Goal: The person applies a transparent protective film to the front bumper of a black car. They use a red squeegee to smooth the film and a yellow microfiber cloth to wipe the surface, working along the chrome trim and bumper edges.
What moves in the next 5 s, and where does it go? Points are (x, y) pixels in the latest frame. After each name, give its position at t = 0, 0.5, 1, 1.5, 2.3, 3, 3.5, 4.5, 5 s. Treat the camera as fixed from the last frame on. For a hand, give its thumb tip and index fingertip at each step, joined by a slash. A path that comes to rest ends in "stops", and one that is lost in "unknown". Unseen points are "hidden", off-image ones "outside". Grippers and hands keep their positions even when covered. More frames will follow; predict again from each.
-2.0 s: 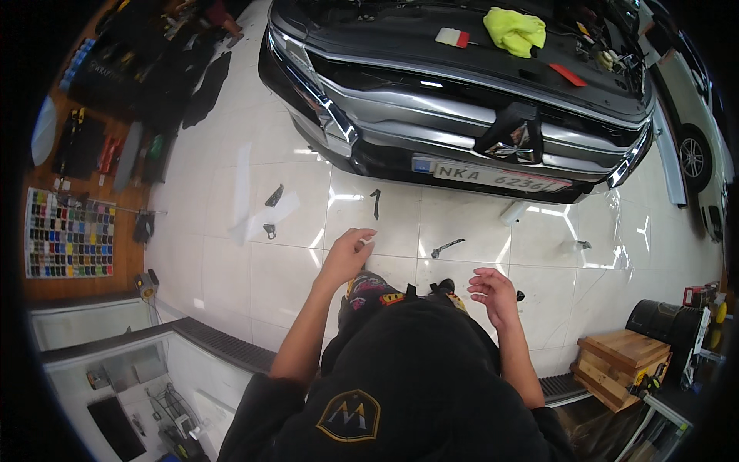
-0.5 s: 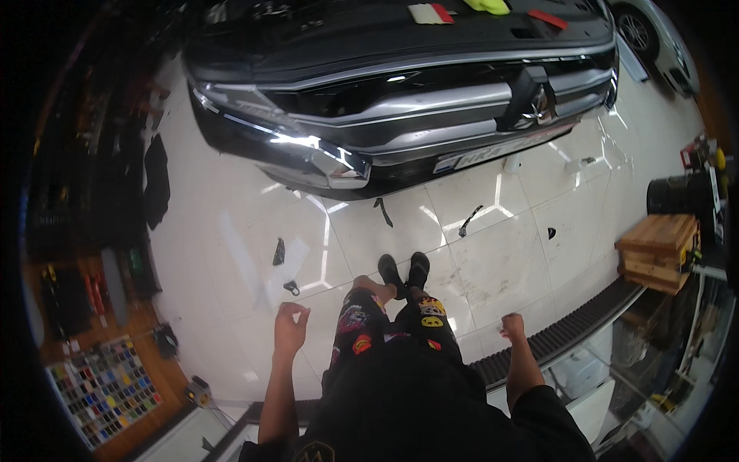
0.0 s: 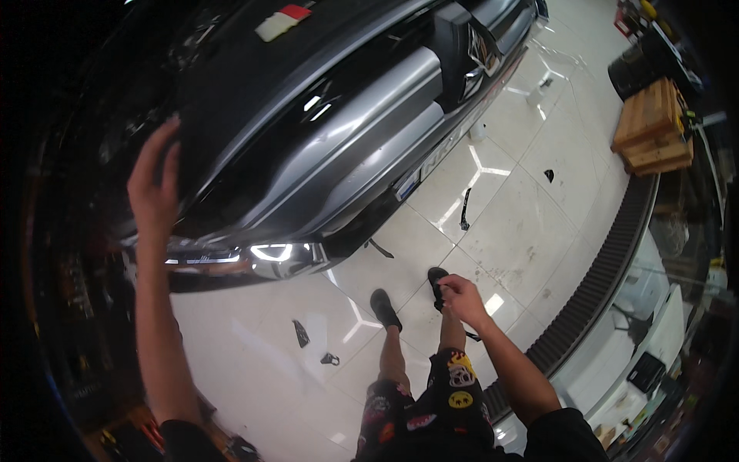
yellow microfiber cloth: outside outside outside hidden (528, 246) (451, 231) (466, 108) (463, 123) (464, 125)
left hand: (173, 149)/(174, 123) (193, 120)/(194, 97) (205, 126)/(207, 105) (200, 135)/(202, 114) (194, 125)/(201, 106) (189, 119)/(196, 99) (189, 124)/(195, 102) (198, 119)/(205, 95) (197, 124)/(206, 100)
right hand: (444, 289)/(440, 283) (406, 205)/(402, 192) outside unknown

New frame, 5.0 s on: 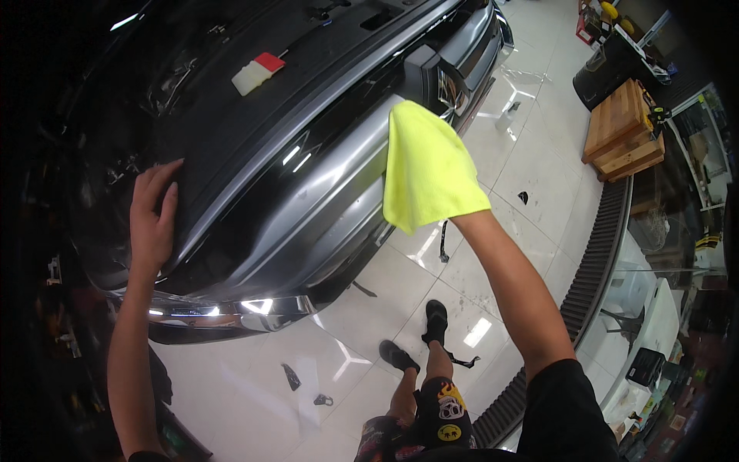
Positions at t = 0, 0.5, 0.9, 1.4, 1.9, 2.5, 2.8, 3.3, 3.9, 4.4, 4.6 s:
yellow microfiber cloth: (427, 167) (451, 201) (434, 156) (405, 181) (343, 259) (345, 254) (355, 242) (318, 271) (353, 239) (331, 296) (299, 301)
left hand: (170, 187)/(176, 162) (168, 193)/(173, 168) (166, 198)/(173, 174) (169, 193)/(175, 168) (169, 194)/(175, 166) (172, 190)/(177, 160) (171, 190)/(175, 160) (177, 186)/(180, 156) (183, 176)/(181, 146) (180, 174)/(176, 147) (177, 175)/(173, 150)
right hand: (404, 151)/(406, 114) (433, 178)/(436, 156) (402, 159)/(405, 137) (389, 178)/(395, 144) (328, 272)/(321, 224) (330, 280)/(317, 231) (331, 269)/(321, 227) (308, 280)/(301, 241) (318, 245)/(317, 213) (317, 303)/(307, 274) (289, 312)/(273, 288)

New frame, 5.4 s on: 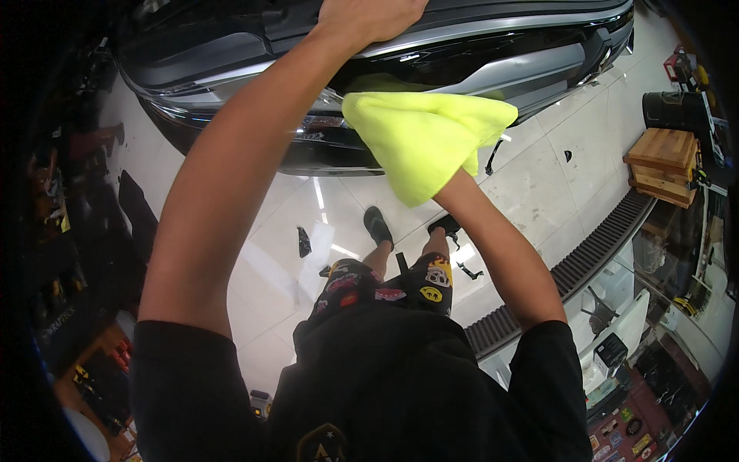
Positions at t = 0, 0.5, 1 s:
yellow microfiber cloth: (424, 136) (436, 143) (495, 212)
right hand: (389, 144)/(387, 116) (384, 150)/(383, 120) (459, 199)/(469, 159)

